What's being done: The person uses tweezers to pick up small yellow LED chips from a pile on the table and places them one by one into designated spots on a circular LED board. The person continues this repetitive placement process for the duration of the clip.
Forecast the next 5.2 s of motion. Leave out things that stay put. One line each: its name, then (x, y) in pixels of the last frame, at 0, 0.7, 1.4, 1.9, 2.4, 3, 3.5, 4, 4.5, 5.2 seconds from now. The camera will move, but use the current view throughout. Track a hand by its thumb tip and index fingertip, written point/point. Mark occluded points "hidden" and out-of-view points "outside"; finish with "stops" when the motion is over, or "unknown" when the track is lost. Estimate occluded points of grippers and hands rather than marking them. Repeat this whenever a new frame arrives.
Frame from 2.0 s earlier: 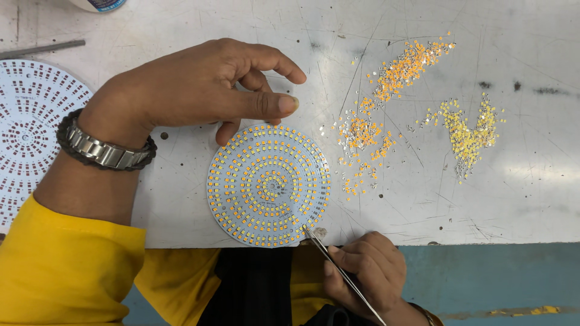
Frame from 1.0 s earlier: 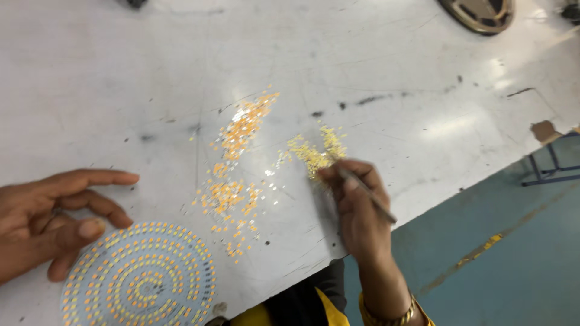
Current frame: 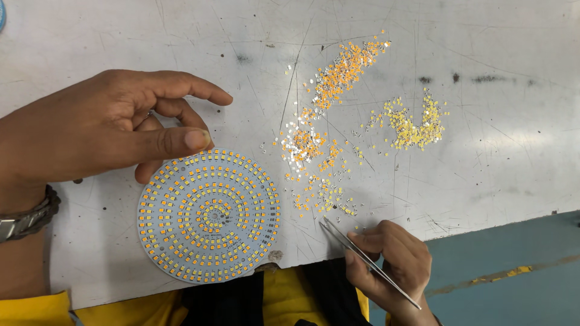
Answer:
metal tweezers: (372, 264) (373, 265) (330, 280) (381, 251) (366, 257) (364, 254) (335, 284) (321, 295) (394, 275) (388, 275)
round board filled with yellow LEDs: (209, 216) (210, 216) (217, 214) (211, 222) (209, 229) (211, 228) (216, 223) (217, 223) (207, 230) (204, 230)
left hand: (205, 142)/(224, 106) (211, 141)/(229, 105) (234, 142)/(246, 104) (226, 147)/(248, 110) (231, 164)/(243, 123) (235, 163)/(248, 123) (237, 155)/(252, 120) (241, 155)/(251, 119) (225, 162)/(243, 122) (214, 165)/(236, 121)
right hand: (350, 249)/(360, 242) (352, 248)/(362, 241) (305, 263)/(315, 255) (357, 228)/(368, 230) (345, 237)/(356, 234) (342, 241)/(354, 234) (309, 270)/(316, 262) (297, 272)/(310, 273) (375, 253)/(385, 252) (370, 258)/(381, 255)

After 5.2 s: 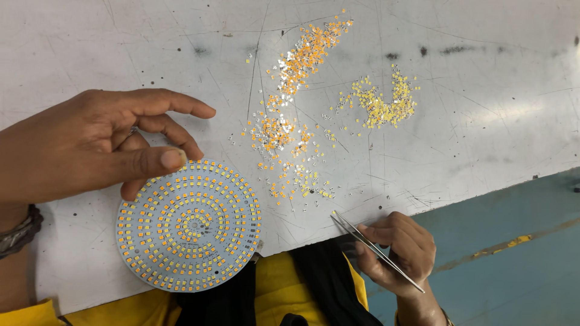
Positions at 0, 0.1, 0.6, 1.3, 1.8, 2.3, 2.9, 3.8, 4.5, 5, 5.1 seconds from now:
metal tweezers: (378, 252) (380, 254) (319, 266) (367, 232) (342, 245) (341, 243) (337, 247) (322, 256) (337, 237) (339, 235) (345, 233)
round board filled with yellow LEDs: (188, 225) (190, 225) (198, 216) (194, 223) stops
left hand: (189, 160)/(211, 115) (192, 159)/(216, 114) (210, 145)/(224, 111) (205, 150)/(220, 112) (202, 151)/(226, 109) (208, 148)/(227, 109) (201, 152)/(225, 110) (210, 146)/(226, 110) (203, 153)/(222, 110) stops
right hand: (359, 237)/(370, 233) (358, 236)/(369, 234) (294, 252)/(300, 246) (341, 208)/(351, 208) (318, 234)/(329, 227) (318, 233)/(328, 225) (312, 239)/(322, 229) (296, 249)/(302, 238) (310, 232)/(318, 218) (315, 227)/(323, 216) (317, 223)/(326, 216)

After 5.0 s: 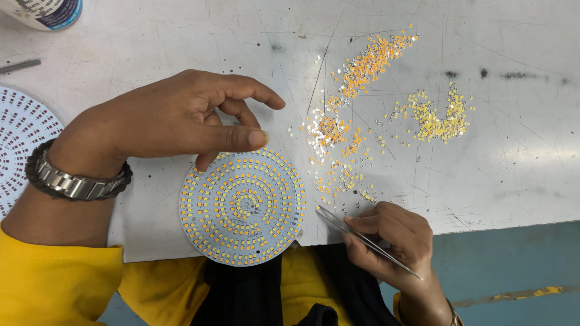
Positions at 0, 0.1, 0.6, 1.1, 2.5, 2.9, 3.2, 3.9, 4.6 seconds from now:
metal tweezers: (370, 244) (376, 243) (373, 242) (370, 247) (383, 235) (383, 236) (357, 244) (398, 232) (387, 225)
left hand: (265, 144)/(282, 106) (264, 145)/(282, 106) (269, 141)/(282, 107) (272, 140)/(285, 104) (272, 148)/(282, 111) (272, 146)/(287, 108) (276, 144)/(288, 109) (270, 148)/(280, 113) (271, 149)/(281, 112)
right hand: (346, 232)/(356, 223) (349, 229)/(359, 222) (348, 230)/(358, 222) (344, 239)/(350, 228) (357, 226)/(368, 215) (355, 227)/(364, 219) (332, 242)/(337, 228) (371, 220)/(382, 213) (362, 218)/(373, 208)

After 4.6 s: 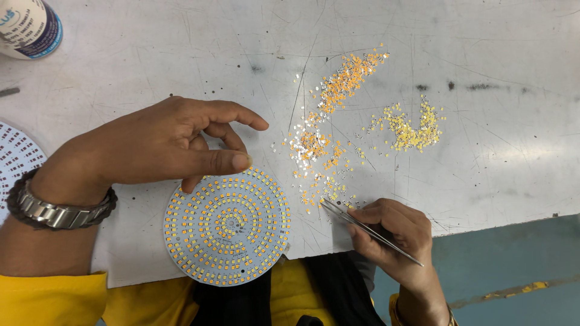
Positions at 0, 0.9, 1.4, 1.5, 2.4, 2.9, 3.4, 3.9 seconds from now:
metal tweezers: (372, 233) (357, 251) (351, 242) (354, 238) (468, 160) (453, 157) (440, 158) (428, 164)
round board filled with yellow LEDs: (227, 225) (239, 221) (243, 220) (245, 216) (245, 176) (233, 168) (228, 161) (218, 135)
left hand: (254, 167)/(264, 128) (261, 161)/(270, 128) (258, 160)/(268, 127) (258, 158)/(269, 122) (226, 247)/(243, 240) (210, 240)/(228, 227) (200, 233)/(212, 208) (190, 197)/(199, 183)
right hand: (348, 227)/(358, 217) (332, 247)/(337, 234) (328, 239)/(332, 228) (335, 237)/(337, 226) (467, 156)/(457, 170) (453, 149)/(441, 162) (431, 155)/(425, 165) (422, 158)/(414, 162)

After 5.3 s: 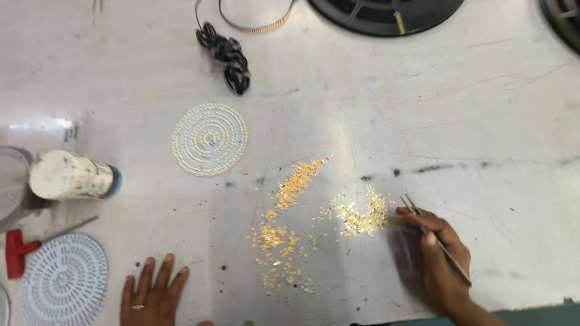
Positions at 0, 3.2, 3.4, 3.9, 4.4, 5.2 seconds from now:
metal tweezers: (437, 241) hidden hidden (431, 157) stops
left hand: (211, 316)/(184, 266) outside outside outside outside outside
right hand: (426, 232)/(410, 219) (58, 148)/(74, 136) (44, 121)/(60, 113) outside outside outside

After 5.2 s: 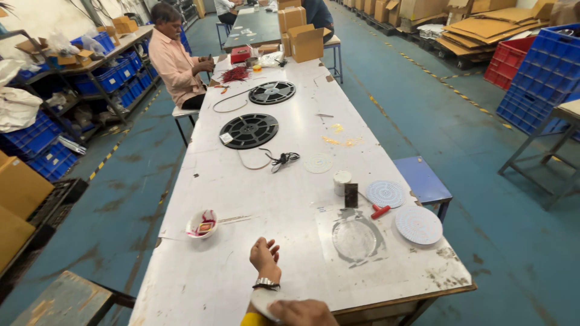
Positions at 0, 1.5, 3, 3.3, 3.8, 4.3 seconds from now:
blank white round circuit board: (270, 303) (416, 276) outside (429, 325) (390, 282) (380, 272)
clear plastic stencil sheet: (353, 240) (353, 240) (359, 248) (369, 263) (366, 258) (365, 257)
left hand: (261, 228)/(262, 228) (339, 307)/(344, 284) (351, 299)/(353, 283) (355, 305)/(356, 289) (359, 309)/(362, 298) (362, 310)/(361, 294)
right hand: (273, 312)/(266, 297) (447, 281)/(438, 267) outside/(470, 322) outside/(462, 318) (415, 295)/(425, 279) (394, 292)/(403, 280)

